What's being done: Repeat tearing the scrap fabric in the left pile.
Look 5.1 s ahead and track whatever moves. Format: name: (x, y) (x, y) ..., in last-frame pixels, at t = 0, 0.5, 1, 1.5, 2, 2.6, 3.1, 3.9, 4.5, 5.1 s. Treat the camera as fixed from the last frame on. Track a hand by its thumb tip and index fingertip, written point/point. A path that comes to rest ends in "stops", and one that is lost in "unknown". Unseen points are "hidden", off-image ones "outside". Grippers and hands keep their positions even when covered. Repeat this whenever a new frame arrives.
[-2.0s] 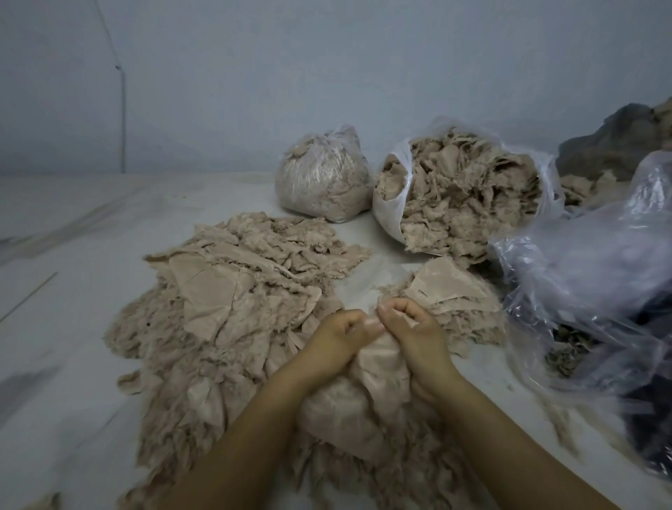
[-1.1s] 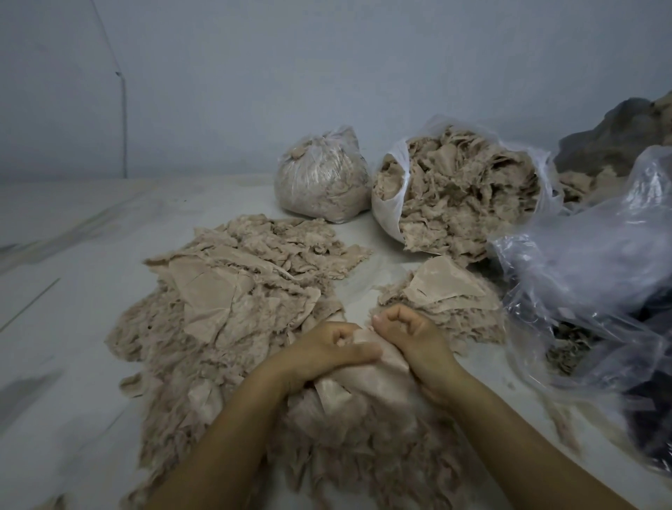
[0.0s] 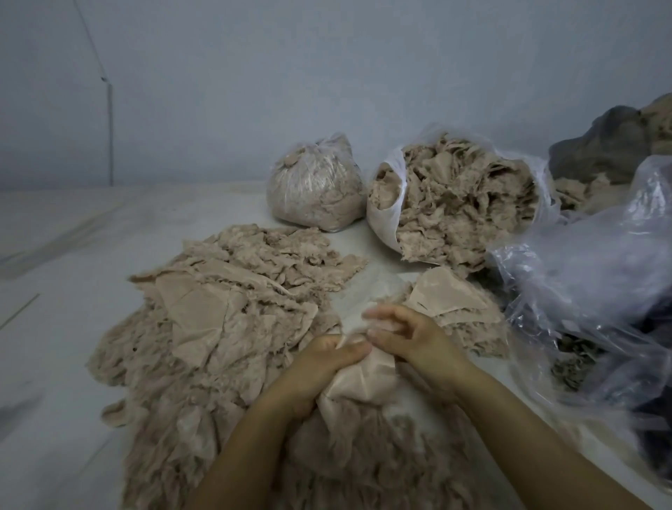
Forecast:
beige fabric scrap: (365, 373) (369, 379) (371, 373) (376, 379) (424, 330) (439, 300) (434, 300) (431, 313) (448, 294) (448, 294)
beige fabric scrap: hidden hidden hidden hidden (328, 407) (359, 402) (369, 399) (369, 399) (369, 399) (361, 413)
left hand: (372, 345)/(383, 352) (385, 351)/(373, 372) (382, 341)/(368, 350) (367, 337)/(372, 338) (363, 346)/(369, 355) (373, 343)/(380, 352) (377, 355)/(383, 364) (410, 265)/(422, 276) (395, 313)/(392, 310) (371, 351)/(373, 362)
right hand: (365, 333)/(361, 319) (368, 323)/(373, 337) (375, 301)/(384, 333) (366, 323)/(377, 340) (421, 286)/(416, 300) (465, 299)/(466, 286) (451, 277)/(465, 270) (433, 279)/(437, 280) (451, 268)/(457, 264) (384, 344)/(388, 365)

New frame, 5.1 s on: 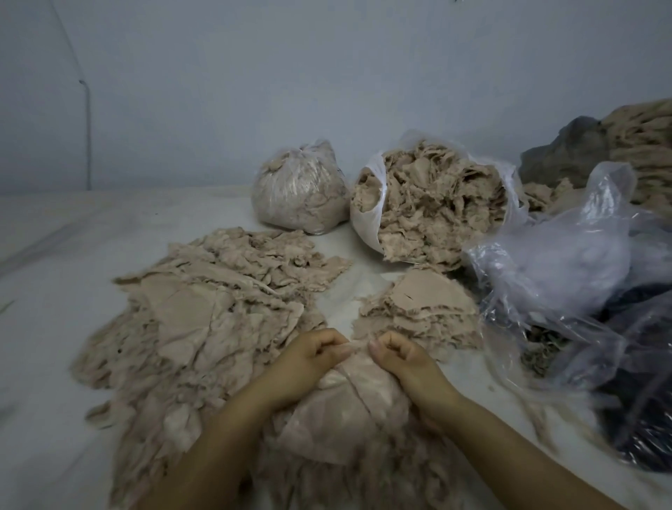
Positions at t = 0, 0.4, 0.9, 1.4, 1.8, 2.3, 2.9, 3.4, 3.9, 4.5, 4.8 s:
beige fabric scrap: (344, 405) (343, 404) (392, 368) (370, 365) (366, 357) (377, 350) (385, 341) (418, 291) stops
beige fabric scrap: hidden hidden hidden hidden hidden hidden hidden hidden (342, 349) (343, 374) (353, 373)
left hand: (354, 346)/(356, 356) (342, 342)/(336, 363) (359, 364)/(355, 385) (353, 320)/(356, 336) (355, 311)/(368, 324) (370, 326)/(378, 334) (365, 310)/(364, 332) (332, 357)/(343, 343) (359, 357)/(341, 332) (348, 322)/(344, 334) (345, 320)/(354, 325)
right hand: (366, 338)/(370, 359) (364, 350)/(365, 361) (409, 328)/(404, 337) (382, 336)/(382, 352) (389, 337)/(359, 352) (398, 331)/(391, 360) (402, 312)/(395, 321) (361, 354)/(366, 345) (377, 348)/(368, 347) (339, 337)/(347, 343) (354, 337)/(351, 333)

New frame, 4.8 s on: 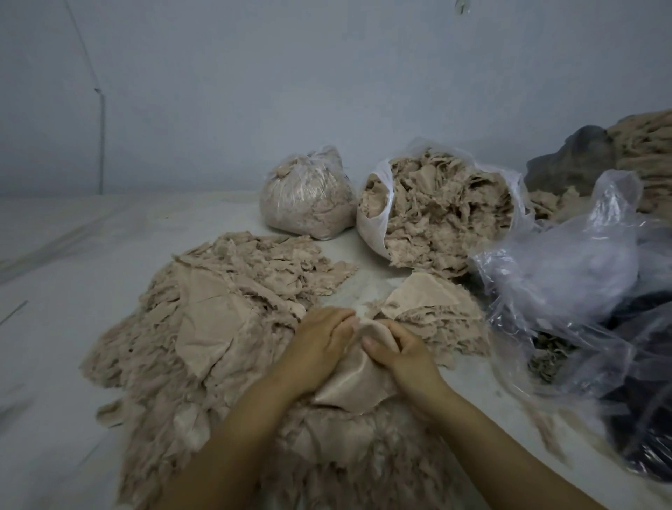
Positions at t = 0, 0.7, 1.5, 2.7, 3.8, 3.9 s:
beige fabric scrap: (360, 373) (377, 375) (371, 385) (433, 302) stops
beige fabric scrap: hidden hidden hidden (321, 381) (353, 377) (350, 371)
left hand: (352, 321)/(361, 327) (371, 338)/(366, 351) (374, 343)/(377, 364) (315, 372)/(319, 363) (357, 333)/(356, 351) (330, 310)/(327, 333)
right hand: (361, 339)/(358, 334) (384, 350)/(378, 344) (393, 327)/(395, 334) (401, 432)/(415, 457) (339, 349)/(348, 363) (353, 340)/(359, 352)

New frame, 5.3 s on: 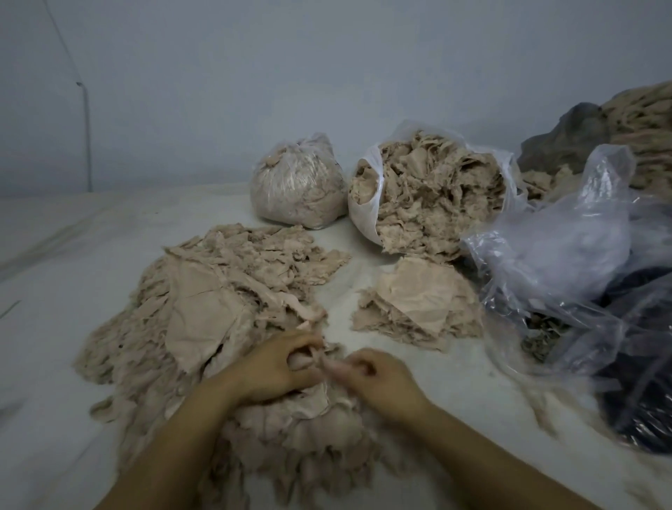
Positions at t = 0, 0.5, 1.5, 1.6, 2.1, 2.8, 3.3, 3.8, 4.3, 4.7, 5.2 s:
beige fabric scrap: (313, 379) (319, 414) (359, 407) (360, 399) (330, 379) (399, 344) (413, 304) stops
beige fabric scrap: hidden hidden hidden hidden hidden hidden (314, 400) (353, 406) (370, 370) (367, 387) (351, 376)
left hand: (323, 371)/(328, 342) (310, 385)/(319, 371) (350, 331)/(349, 352) (338, 326)/(338, 348) (320, 303)/(319, 327) (315, 313)/(318, 343) (316, 383)/(325, 359) (342, 356)/(346, 358) (358, 349)/(358, 335) (366, 357)/(364, 375) (348, 340)/(355, 353)
right hand: (326, 363)/(340, 375) (343, 394)/(360, 401) (362, 360)/(376, 377) (371, 356)/(386, 380) (392, 364)/(379, 380) (383, 305)/(389, 324) (311, 414)/(338, 419) (371, 350)/(371, 365) (372, 346)/(357, 349) (367, 348)/(363, 361) (368, 339)/(341, 359)

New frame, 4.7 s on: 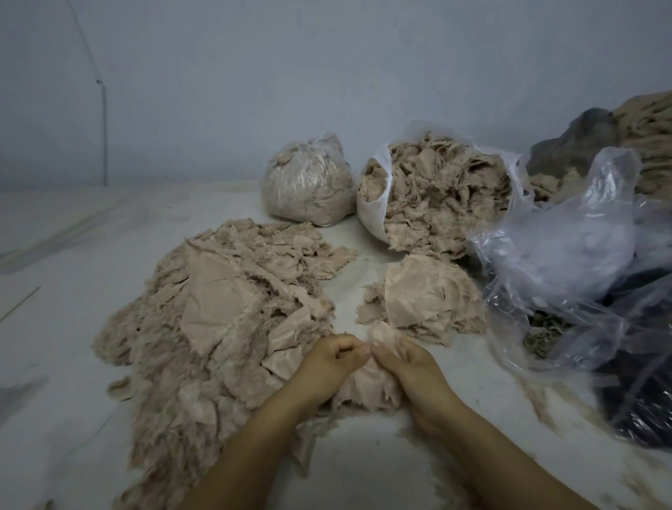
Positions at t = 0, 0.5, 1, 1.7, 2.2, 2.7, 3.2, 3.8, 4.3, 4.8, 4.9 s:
beige fabric scrap: (372, 373) (356, 362) (370, 353) (379, 315) (424, 281) (436, 287) stops
beige fabric scrap: hidden hidden hidden hidden hidden (321, 376) (352, 368) (366, 367) (341, 348) (337, 350) (347, 351)
left hand: (371, 346)/(369, 363) (355, 328)/(361, 340) (343, 327)/(342, 358) (339, 311)/(354, 317) (325, 308)/(332, 325) (302, 363)/(311, 339) (331, 361)/(333, 334) (350, 313)/(360, 335) (325, 304)/(332, 317) (309, 301)/(323, 318) (325, 301)/(341, 312)
right hand: (372, 337)/(368, 350) (373, 328)/(347, 348) (401, 310)/(402, 337) (405, 274)/(401, 290) (445, 239)/(442, 254) (333, 366)/(343, 368) (377, 346)/(386, 360) (374, 331)/(374, 349) (400, 330)/(392, 358) (389, 334)/(377, 367) (375, 328)/(348, 359)

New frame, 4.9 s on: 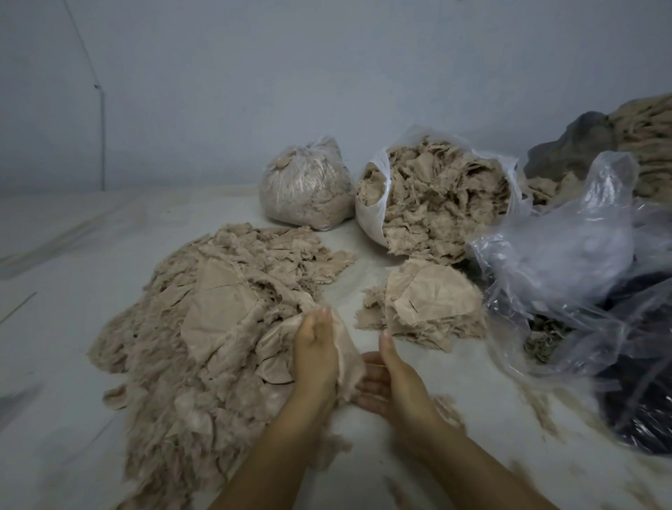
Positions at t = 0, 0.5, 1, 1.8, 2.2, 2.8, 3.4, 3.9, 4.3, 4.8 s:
beige fabric scrap: (346, 358) (369, 345) (372, 336) (422, 290) (431, 281) stops
beige fabric scrap: hidden hidden hidden hidden (300, 370) (350, 370) (360, 353) (372, 347) (371, 352) (381, 392)
left hand: (324, 307)/(340, 317) (326, 320)/(348, 331) (336, 308)/(339, 341) (318, 322)/(329, 334) (285, 348)/(302, 344) (329, 365)/(343, 327) (323, 351)/(335, 346) (367, 337)/(374, 352) (363, 363)/(370, 344) (347, 332)/(353, 351)
right hand: (375, 334)/(348, 366) (389, 323)/(396, 320) (393, 309)/(392, 299) (421, 284)/(422, 270) (300, 372)/(314, 378) (367, 354)/(363, 361) (378, 340)/(370, 337) (377, 345)/(356, 329) (413, 343)/(399, 371) (383, 333)/(384, 349)

